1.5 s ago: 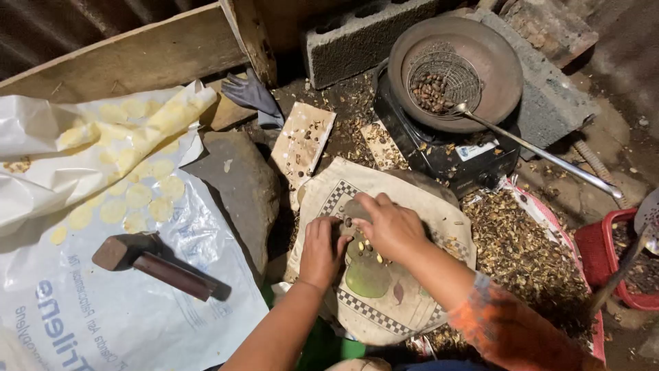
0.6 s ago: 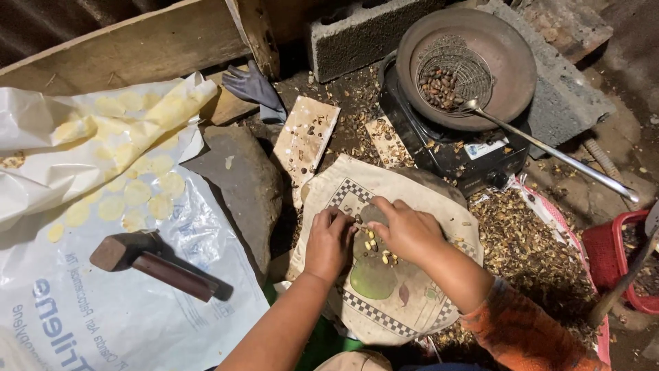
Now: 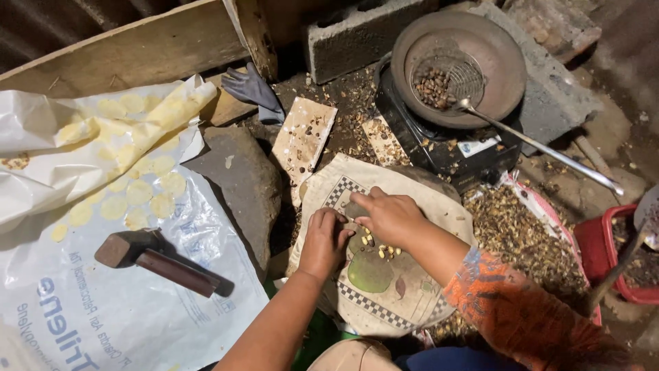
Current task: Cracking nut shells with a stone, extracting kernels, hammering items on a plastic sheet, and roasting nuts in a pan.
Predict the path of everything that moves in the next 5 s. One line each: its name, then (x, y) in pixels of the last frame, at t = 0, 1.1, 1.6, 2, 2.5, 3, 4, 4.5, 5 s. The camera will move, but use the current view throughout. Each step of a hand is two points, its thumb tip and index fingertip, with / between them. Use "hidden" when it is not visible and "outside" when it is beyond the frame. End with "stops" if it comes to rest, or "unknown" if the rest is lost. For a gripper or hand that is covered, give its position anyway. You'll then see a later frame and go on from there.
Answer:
round grey stone: (357, 210) (423, 211) stops
left hand: (354, 231)/(341, 222) (354, 237)/(358, 220) (374, 247)/(373, 243) (378, 245)/(373, 236) (372, 249)/(372, 238) (403, 270)/(395, 257) (343, 222)/(353, 223) (317, 207)/(321, 220) (354, 237)/(355, 230)
right hand: (359, 218)/(357, 198) (381, 223)/(382, 218) (409, 233)/(405, 236) (403, 238)/(410, 244) (388, 249)/(390, 250) (391, 250)/(394, 268) (404, 253)/(398, 243) (407, 250)/(402, 241) (393, 258)/(386, 252)

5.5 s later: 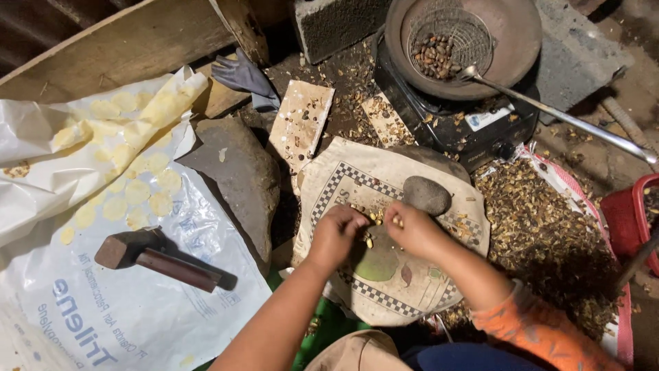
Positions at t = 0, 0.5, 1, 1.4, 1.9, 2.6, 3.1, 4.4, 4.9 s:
short-handled metal hammer: (152, 259) (152, 259) (152, 259) (152, 259) (152, 259) (152, 259) (152, 259) (86, 229) (10, 227)
handful of pale yellow kernels: (395, 220) (389, 215) (372, 232) (401, 219) (324, 232) outside outside hidden hidden
left hand: (365, 221)/(366, 223) (317, 205)/(312, 175) (338, 216)/(345, 212) (358, 219)/(364, 219) (334, 215)/(340, 218) (276, 190)/(283, 188) (95, 288)/(101, 292) (59, 273)/(59, 265) (90, 253)/(80, 251)
right hand: (390, 230)/(389, 225) (385, 230)/(378, 225) (389, 232)/(375, 229) (408, 209)/(402, 212) (369, 233)/(370, 226) (426, 211)/(411, 194) (206, 270)/(205, 248) (78, 247)/(102, 228) outside/(40, 237)

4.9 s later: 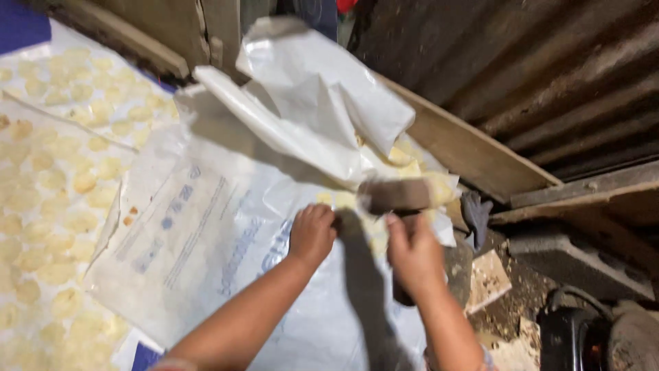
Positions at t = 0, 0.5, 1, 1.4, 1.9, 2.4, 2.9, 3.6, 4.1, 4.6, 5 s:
short-handled metal hammer: (399, 214) (367, 214) (360, 218) (410, 190) (364, 204) (332, 219) (346, 245) (390, 300) (374, 261) (394, 303) (456, 270)
left hand: (333, 229)/(332, 222) (310, 232)/(308, 225) (301, 236)/(307, 230) (313, 223)/(315, 218) (305, 223)/(302, 219) (301, 241)/(292, 233) (295, 249)/(295, 239) (345, 260)/(354, 249) (340, 260)/(339, 254) (313, 271)/(322, 258) (359, 251)/(357, 242)
right hand: (386, 222)/(396, 232) (356, 223)/(374, 223) (350, 226)/(368, 227) (391, 198)/(387, 209) (349, 212)/(363, 218) (323, 228)/(341, 227) (339, 256)/(354, 247) (384, 308)/(393, 308) (365, 272)/(388, 265) (383, 315)/(401, 305) (437, 281)/(431, 287)

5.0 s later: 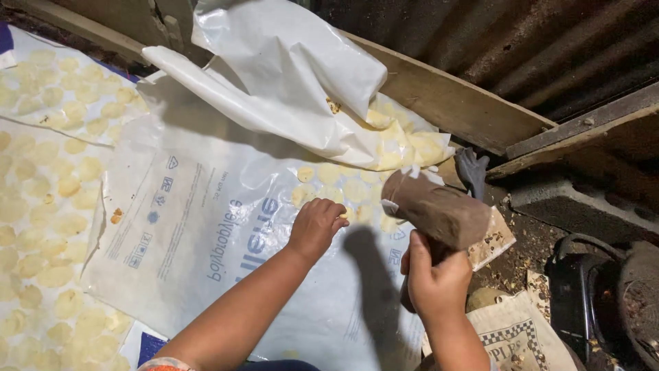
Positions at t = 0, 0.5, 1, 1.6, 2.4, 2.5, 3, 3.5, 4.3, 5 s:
short-handled metal hammer: (436, 227) (370, 204) (378, 198) (346, 209) (336, 209) (339, 201) (363, 191) (307, 208) (384, 309) (391, 270)
left hand: (345, 222)/(342, 213) (333, 252)/(333, 239) (311, 221)/(312, 197) (287, 241)/(294, 227) (291, 243)/(295, 236) (284, 236)/(287, 230) (290, 223)/(289, 218) (260, 226)/(270, 211) (326, 211)/(329, 198) (372, 182)/(368, 157)
right hand: (418, 241)/(413, 248) (359, 212)/(375, 220) (358, 210)/(376, 226) (337, 223)/(352, 220) (327, 222)/(345, 221) (329, 210)/(347, 210) (342, 214)/(354, 229) (300, 222)/(319, 223) (380, 326)/(404, 309) (401, 265)/(395, 263)

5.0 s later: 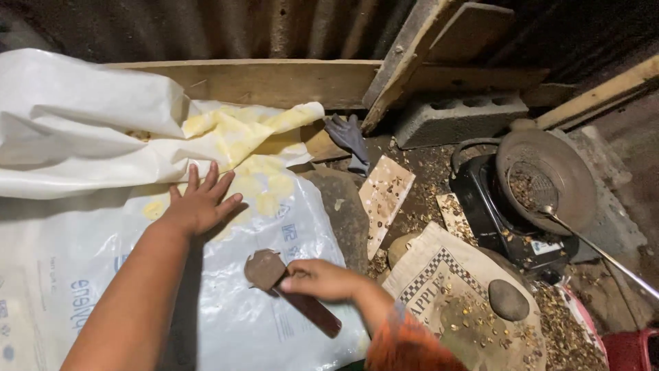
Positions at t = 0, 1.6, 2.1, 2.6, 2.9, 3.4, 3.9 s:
round grey stone: (508, 300) (508, 300) (508, 300) (508, 300) (508, 300) (508, 303) (497, 333)
long-handled wire strainer: (547, 210) (570, 215) (553, 215) stops
right hand: (287, 279)/(288, 276) (613, 273)/(604, 266) (512, 172)/(531, 175) (539, 171)/(532, 176) (500, 243)/(491, 249) (517, 326)/(525, 300) (508, 343)/(513, 320)

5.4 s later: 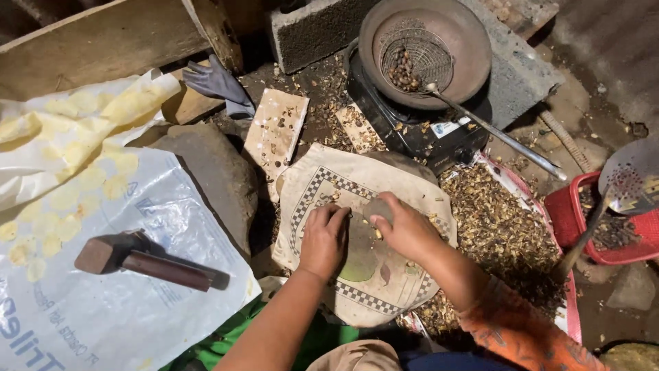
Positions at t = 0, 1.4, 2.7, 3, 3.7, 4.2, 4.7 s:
round grey stone: (378, 212) (353, 214) (357, 199) (357, 199) (356, 199) (348, 206) (353, 196)
left hand: (344, 223)/(348, 210) (336, 229)/(335, 207) (331, 219)/(329, 211) (334, 219)/(331, 206) (338, 216)/(335, 210) (311, 226)/(315, 212) (327, 217)/(337, 205)
right hand: (375, 220)/(376, 199) (353, 224)/(350, 200) (358, 210)/(356, 190) (357, 210)/(354, 187) (359, 212)/(351, 193) (349, 219)/(343, 195) (352, 206)/(353, 186)

